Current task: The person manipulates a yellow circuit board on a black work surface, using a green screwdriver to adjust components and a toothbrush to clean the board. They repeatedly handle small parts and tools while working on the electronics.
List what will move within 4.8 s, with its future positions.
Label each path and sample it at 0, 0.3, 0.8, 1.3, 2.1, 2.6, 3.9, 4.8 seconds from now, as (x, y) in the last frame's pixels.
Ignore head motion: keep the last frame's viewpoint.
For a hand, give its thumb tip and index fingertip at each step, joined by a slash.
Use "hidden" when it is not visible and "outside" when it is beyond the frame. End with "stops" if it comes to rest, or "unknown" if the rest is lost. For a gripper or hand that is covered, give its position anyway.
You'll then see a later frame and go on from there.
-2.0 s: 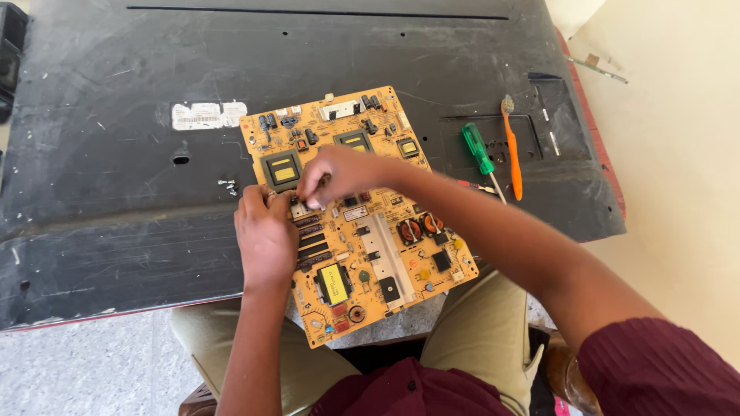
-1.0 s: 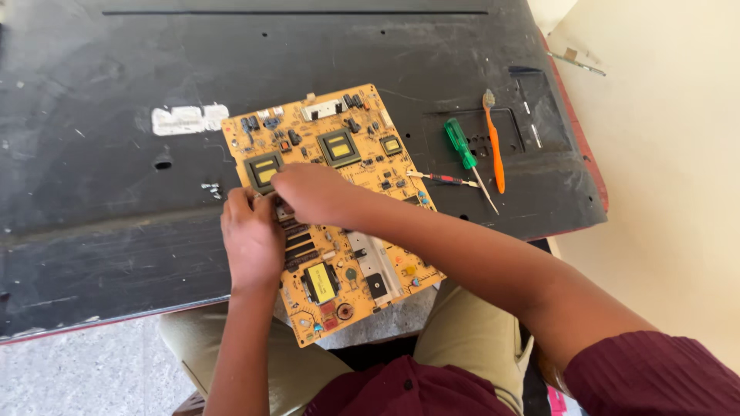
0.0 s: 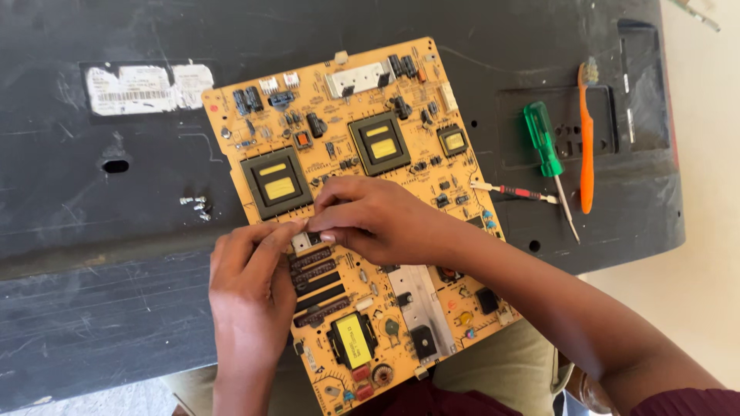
left hand: (274, 259)/(293, 221) (291, 275)/(303, 233) (301, 272)/(309, 238) (256, 246)/(251, 228) (267, 252)/(267, 232) (279, 255)/(285, 240) (276, 255)/(213, 229) (280, 284)/(271, 280)
right hand: (325, 241)/(315, 231) (327, 233)/(311, 225) (327, 232)/(308, 226) (295, 249)/(294, 231) (300, 234)/(303, 219) (318, 210)/(312, 200) (320, 213)/(315, 203) (325, 295)/(309, 278)

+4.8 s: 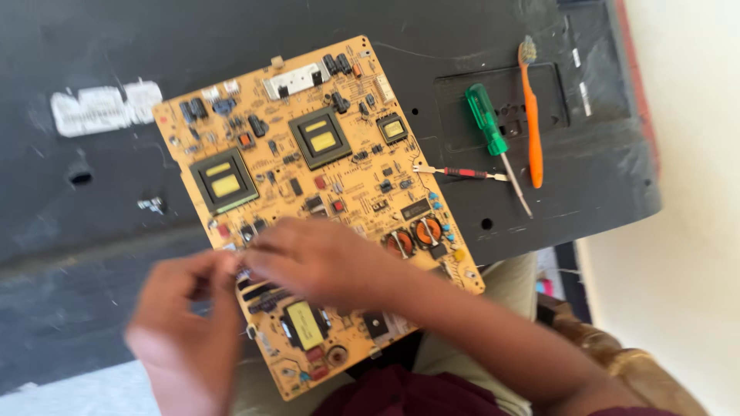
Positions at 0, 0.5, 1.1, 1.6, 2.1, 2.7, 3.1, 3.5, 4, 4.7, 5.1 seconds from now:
small silver screw: hidden (306, 327) (287, 218) (259, 226) (256, 222) (263, 222) (261, 220) (256, 221) hidden hidden hidden
left hand: (229, 268)/(220, 264) (314, 333)/(306, 319) (248, 243)/(229, 225) (240, 238)/(232, 225) (240, 236)/(231, 227) (240, 236)/(230, 226) (241, 235)/(231, 225) (239, 236)/(229, 226) (174, 192)/(171, 179) (148, 166)/(144, 147) (178, 267)/(174, 248)
right hand: (266, 274)/(250, 259) (328, 341)/(311, 329) (291, 228)/(290, 211) (270, 228)/(259, 220) (275, 228)/(256, 217) (272, 222)/(264, 216) (277, 229)/(265, 218) (274, 234)/(259, 221) (277, 255)/(260, 225) (261, 206)/(268, 195) (280, 204)/(270, 191)

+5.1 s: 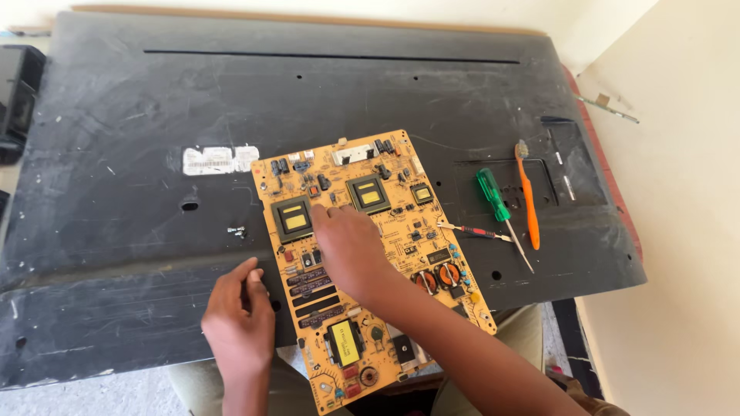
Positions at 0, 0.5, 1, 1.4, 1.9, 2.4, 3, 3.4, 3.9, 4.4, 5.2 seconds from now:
yellow circuit board: (370, 263) (370, 263) (370, 263) (370, 263) (370, 263) (370, 263) (370, 263) (370, 263) (370, 263) (370, 263) (357, 252)
left hand: (254, 274)/(252, 261) (255, 276)/(252, 263) (256, 277)/(253, 265) (255, 276)/(252, 264) (250, 241)/(250, 234) (274, 178)/(244, 203) (267, 184)/(246, 190) (259, 184)/(253, 186) (263, 187)/(258, 193) (261, 181)/(254, 185) (258, 183)/(254, 188)
right hand: (328, 238)/(323, 227) (323, 239)/(315, 237) (331, 263)/(312, 262) (319, 275)/(302, 258) (339, 260)/(310, 232) (347, 258)/(323, 235) (346, 259)/(322, 243) (345, 262)/(323, 244) (347, 262)/(322, 246) (334, 238)/(320, 232) (275, 185)/(272, 177)

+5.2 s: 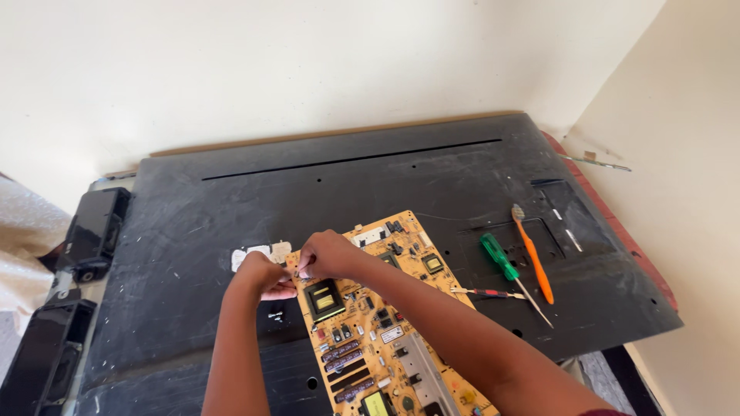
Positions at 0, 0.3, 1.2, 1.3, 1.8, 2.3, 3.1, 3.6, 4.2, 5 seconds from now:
left hand: (291, 274)/(288, 279) (284, 276)/(288, 269) (288, 272)/(290, 266) (285, 273)/(288, 266) (280, 276)/(282, 265) (246, 314)/(240, 305) (388, 268)/(366, 243) (389, 268)/(361, 238) (374, 252)/(361, 233) (362, 236)/(351, 240)
right hand: (305, 275)/(301, 268) (300, 277)/(302, 270) (324, 272)/(298, 273) (317, 274)/(305, 275) (305, 292)/(305, 288) (417, 242)/(400, 232) (404, 252)/(394, 232) (404, 253)/(393, 231) (406, 253)/(392, 229) (395, 261)/(389, 232)

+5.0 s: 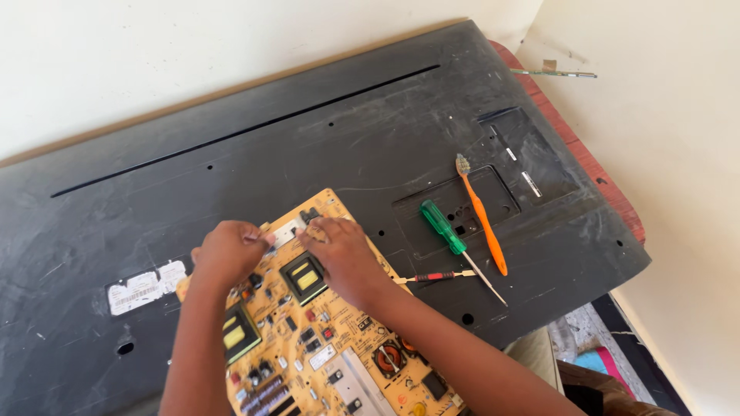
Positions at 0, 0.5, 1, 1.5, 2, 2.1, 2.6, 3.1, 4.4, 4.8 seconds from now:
left hand: (273, 237)/(264, 243) (272, 248)/(248, 238) (274, 249)/(251, 241) (269, 253)/(256, 235) (269, 258)/(255, 248) (270, 259)/(255, 250) (280, 268)/(267, 262) (291, 281)/(280, 275) (285, 275)/(270, 257) (280, 273)/(265, 248)
right hand: (313, 266)/(298, 234) (314, 267)/(295, 238) (318, 271)/(297, 240) (318, 265)/(298, 235) (319, 253)/(293, 235) (321, 253)/(293, 237) (335, 263)/(307, 251) (340, 263)/(309, 251) (327, 261)/(298, 238) (327, 247)/(285, 234)

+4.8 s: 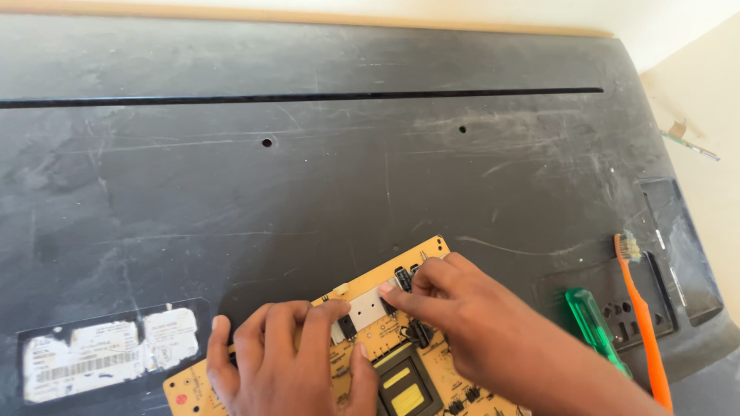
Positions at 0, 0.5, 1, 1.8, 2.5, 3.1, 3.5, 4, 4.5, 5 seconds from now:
left hand: (354, 352)/(333, 302) (351, 342)/(336, 302) (375, 345)/(372, 314) (346, 346)/(335, 340) (357, 358)/(343, 357) (346, 351)/(333, 349) (364, 367)/(351, 369) (364, 354)/(338, 358) (337, 337)/(299, 319) (351, 379)/(326, 356)
right hand: (451, 336)/(388, 297) (434, 331)/(385, 295) (445, 315)/(399, 308) (436, 322)/(389, 304) (438, 302)/(383, 292) (444, 332)/(400, 315) (438, 332)/(400, 317) (442, 328)/(400, 313) (446, 327)/(403, 315) (445, 339)/(399, 315)

